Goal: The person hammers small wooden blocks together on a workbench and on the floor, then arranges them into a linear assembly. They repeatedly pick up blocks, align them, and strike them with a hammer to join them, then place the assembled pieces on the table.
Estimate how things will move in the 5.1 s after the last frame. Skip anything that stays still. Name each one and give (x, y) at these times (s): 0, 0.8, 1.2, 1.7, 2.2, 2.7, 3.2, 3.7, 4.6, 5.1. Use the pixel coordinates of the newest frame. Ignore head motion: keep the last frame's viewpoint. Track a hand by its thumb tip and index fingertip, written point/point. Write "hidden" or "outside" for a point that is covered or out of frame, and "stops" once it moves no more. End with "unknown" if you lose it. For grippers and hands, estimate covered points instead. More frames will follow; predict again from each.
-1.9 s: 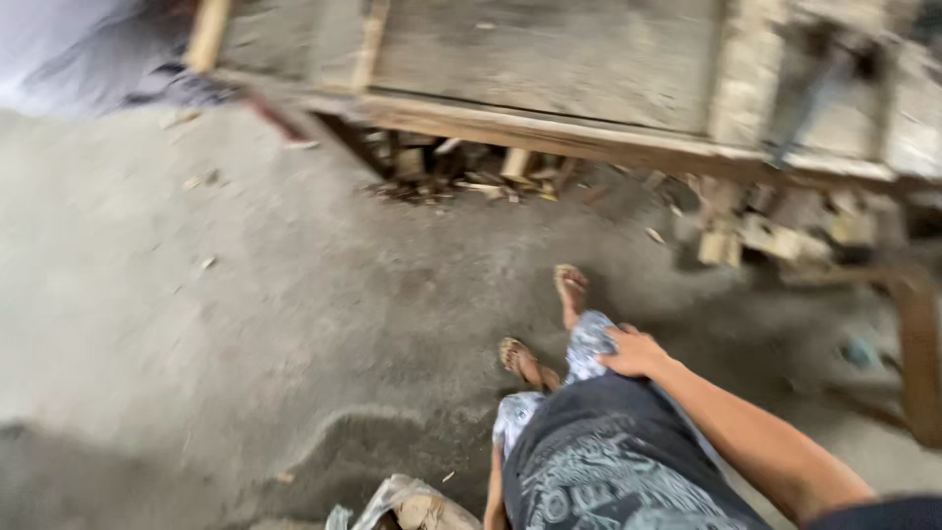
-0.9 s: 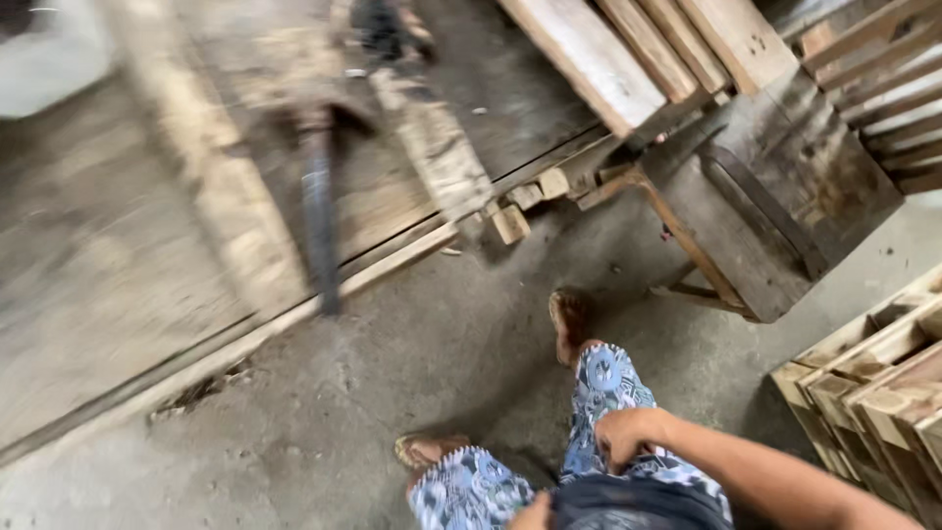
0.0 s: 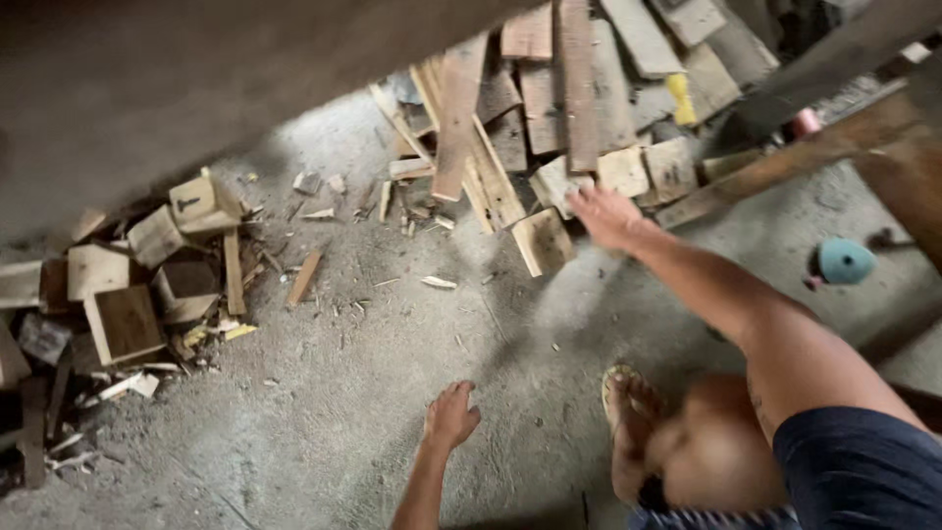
claw hammer: hidden hidden hidden hidden hidden hidden hidden hidden (523, 237) (495, 273)
cracked wooden block: (562, 184) (542, 298) (567, 301) (502, 272) (348, 302) (341, 350) (342, 349) (340, 352) (376, 328) (360, 346)
wooden block with nail marks: (542, 241) (507, 315) (511, 311) (430, 296) stops
left hand: (486, 400)/(480, 370) (532, 357)/(486, 297) (505, 344)/(492, 286) (509, 330)/(452, 269) (386, 305)/(338, 297) (375, 332)/(314, 346) (376, 346)/(321, 346) (371, 345)/(313, 350) (379, 327)/(366, 335) (376, 355)/(357, 362)
right hand: (594, 228)/(562, 190) (561, 324)/(524, 268) (589, 297)/(551, 272) (524, 225)/(499, 249) (454, 276)/(448, 267) outside outside/(221, 516) (271, 506)/(271, 486) (583, 264)/(577, 254) (518, 286)/(521, 274)

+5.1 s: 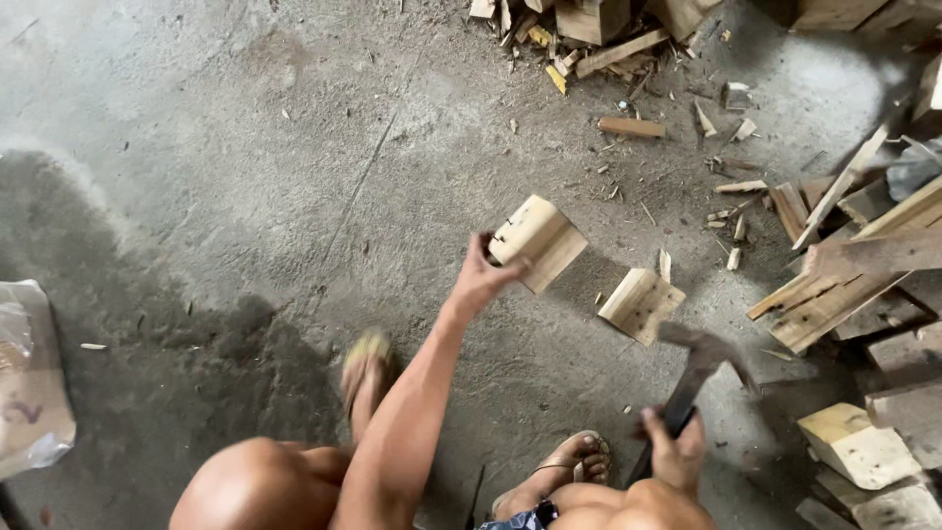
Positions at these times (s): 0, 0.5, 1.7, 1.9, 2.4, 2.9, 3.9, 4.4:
claw hammer: (687, 390) (619, 382) (575, 295) (611, 295) (573, 310) (602, 318) (558, 296) (581, 437)
cracked wooden block: (537, 243) (529, 264) (534, 266) (540, 265) (538, 259) (547, 261) (545, 265) (551, 288)
left hand: (526, 260)/(504, 236) (527, 301)/(500, 247) (535, 294)/(504, 243) (539, 297)/(508, 248) (541, 294)/(508, 244) (541, 294)/(515, 242) (539, 297)/(517, 245) (540, 305)/(535, 283)
right hand: (644, 396)/(658, 395) (589, 401)/(598, 391) (551, 307)/(571, 310) (587, 316)/(601, 322) (558, 326)/(575, 325) (576, 322)/(592, 317) (543, 307)/(565, 306) (558, 447)/(566, 458)

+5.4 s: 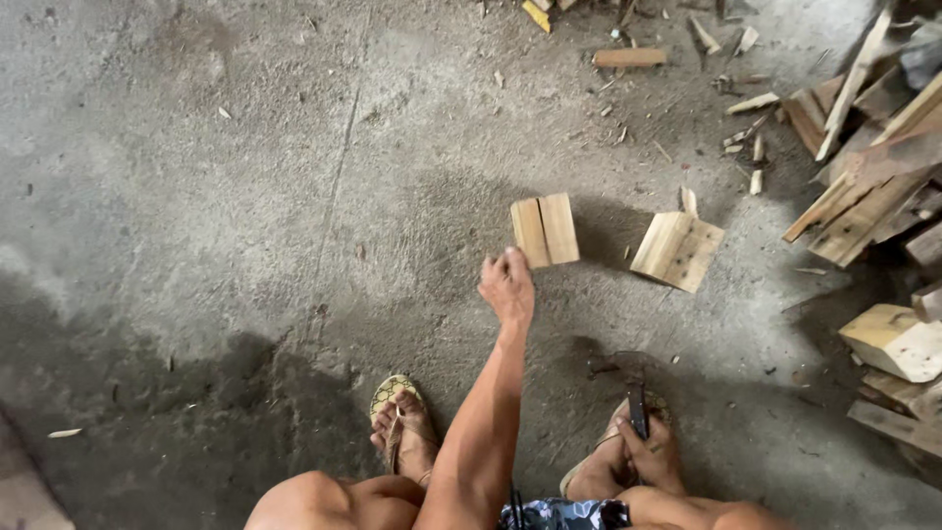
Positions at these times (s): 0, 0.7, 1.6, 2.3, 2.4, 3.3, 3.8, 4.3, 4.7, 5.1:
claw hammer: (636, 395) (633, 398) (687, 399) (675, 391) (654, 391) (621, 402) (645, 410) stops
cracked wooden block: (543, 231) (533, 238) (628, 228) (636, 217) (627, 215) (488, 202) (467, 204) (472, 213) (463, 205) (458, 212)
wooden block with nail marks: (677, 250) (677, 250) (677, 250) (683, 245) (678, 239) (529, 197) (499, 196) (501, 203) (489, 198) (488, 199)
grey stained wooden block: (916, 397) (916, 397) (916, 397) (916, 397) (916, 397) (916, 397) (916, 397) (921, 374) (808, 348) (803, 340)
left hand: (512, 244)/(517, 253) (524, 242)/(486, 210) (614, 222)/(605, 182) (624, 285)/(677, 214) (616, 281)/(660, 209) (495, 246)/(491, 175) (476, 241)/(456, 156) (480, 248)/(457, 173) (474, 242)/(464, 163) (467, 233)/(457, 155)
right hand: (610, 407)/(614, 414) (601, 409)/(606, 421) (653, 498)/(656, 471) (631, 429)/(629, 422) (613, 411)/(614, 410) (578, 404)/(584, 411) (678, 378)/(695, 388) (862, 372)/outside (752, 359)/(817, 357) (907, 454)/outside

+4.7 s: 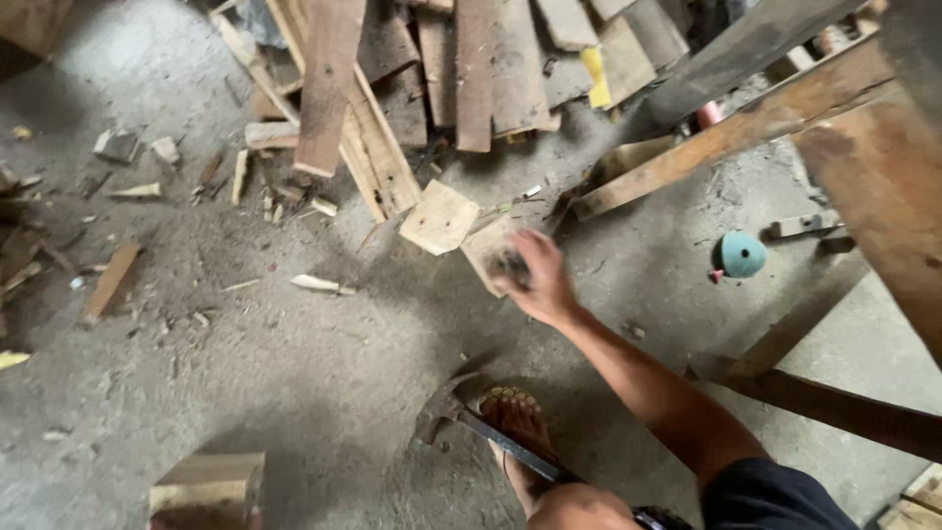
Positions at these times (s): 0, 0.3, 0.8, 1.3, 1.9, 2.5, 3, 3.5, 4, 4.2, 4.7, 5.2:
claw hammer: (486, 430) (486, 430) (486, 430) (486, 430) (486, 430) (463, 421) (473, 398) (364, 387) (352, 395) (326, 370) (354, 360) (378, 333)
cracked wooden block: (202, 512) (204, 525) (202, 525) (208, 524) outside stops
wooden block with nail marks: (210, 477) (211, 479) (209, 480) (218, 483) (180, 486) stops
stamped wooden block with nail marks: (636, 156) (636, 156) (646, 187) (614, 325) (387, 413) (298, 415) (303, 384) (296, 384) (293, 385) (290, 386) (296, 386) (301, 383)
grey stained wooden block: (497, 253) (479, 248) stops
left hand: (263, 494)/(153, 492) (248, 500)/(131, 507) (252, 497)/(144, 506) (265, 510)/(155, 515) (367, 467)/(284, 406) (348, 415)/(264, 432) (356, 381)/(277, 404) (358, 381)/(270, 398) (357, 382)/(270, 399) (345, 378)/(262, 397) (354, 384)/(275, 402) (365, 385)/(289, 404)
right hand: (500, 280)/(518, 233) (637, 185)/(683, 142) (628, 215)/(687, 165) (653, 336)/(629, 323) (440, 363)/(394, 435) (481, 447)/(464, 395) (472, 396)/(478, 398) (368, 393)/(363, 368) (372, 402)/(371, 381) (362, 382)/(377, 358) (371, 361)/(392, 356) (403, 348)/(414, 344)

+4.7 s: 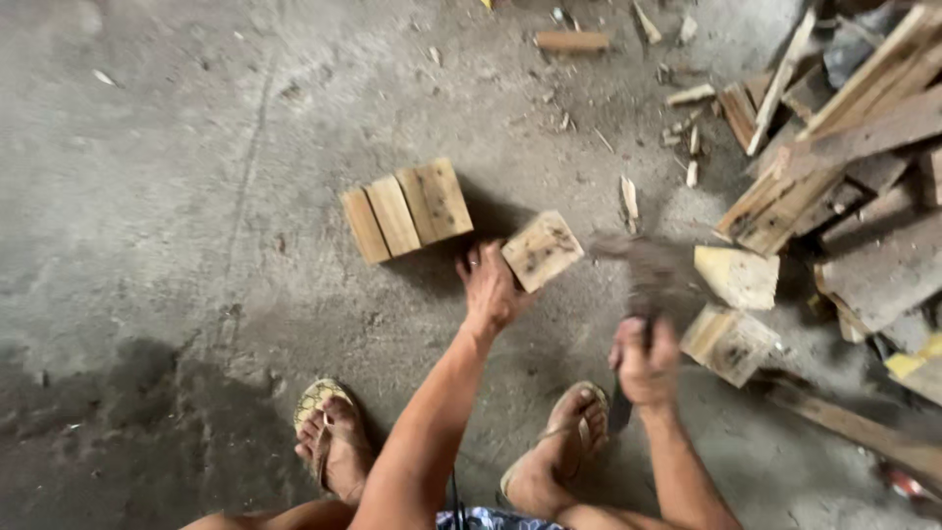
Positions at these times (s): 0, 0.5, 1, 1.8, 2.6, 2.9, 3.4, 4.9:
claw hammer: (642, 302) (633, 299) (592, 300) (836, 357) (626, 269) (845, 374) (832, 308) (553, 382)
left hand: (542, 291)/(500, 234) (538, 298)/(498, 245) (540, 295)/(498, 242) (539, 288)/(495, 232) (539, 289)/(495, 230) (537, 285)/(495, 229) (541, 279)/(497, 224) (481, 240)/(486, 194)
right hand: (632, 312)/(626, 322) (614, 323)/(615, 329) (579, 311)/(587, 319) (725, 331)/(712, 319) (598, 292)/(609, 299) (752, 354)/(725, 336) (732, 320)/(724, 307) (560, 346)/(603, 297)

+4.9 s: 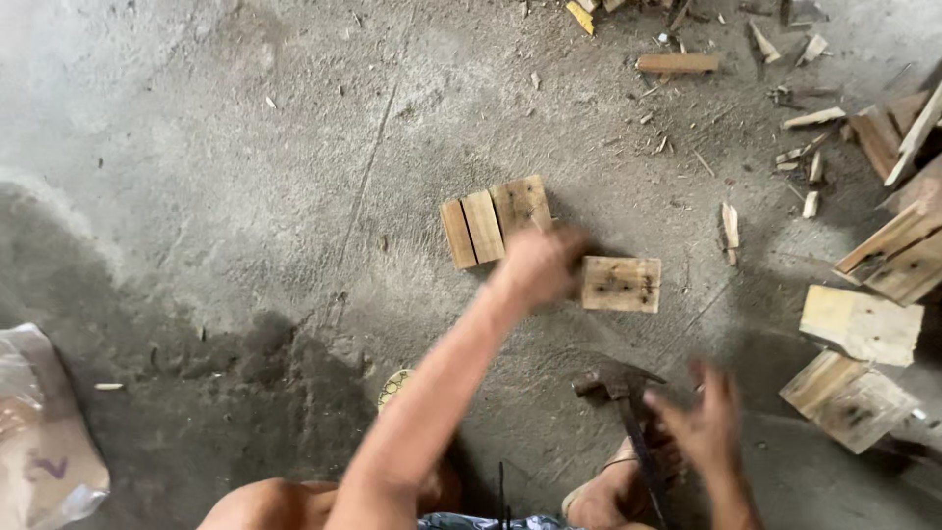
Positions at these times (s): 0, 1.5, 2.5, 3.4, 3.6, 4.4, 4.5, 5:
cracked wooden block: (471, 230) (470, 273) (514, 238) (518, 237) (521, 234) (496, 232) (502, 240) (503, 238)
stamped wooden block with nail marks: (620, 284) (622, 293) (620, 293) (636, 297) stops
left hand: (567, 276)/(577, 231) (454, 314)/(467, 243) (510, 288)/(534, 202) (515, 242)/(551, 207) (488, 256)/(532, 195) (491, 224)/(506, 192) (498, 236)/(515, 206) (503, 230)/(514, 202)
right hand: (640, 391)/(694, 347) (592, 316)/(649, 261) (584, 322)/(644, 252) (615, 365)/(690, 334) (620, 357)/(691, 323) (628, 358)/(694, 330) (625, 358)/(689, 329) (606, 334)/(674, 272)

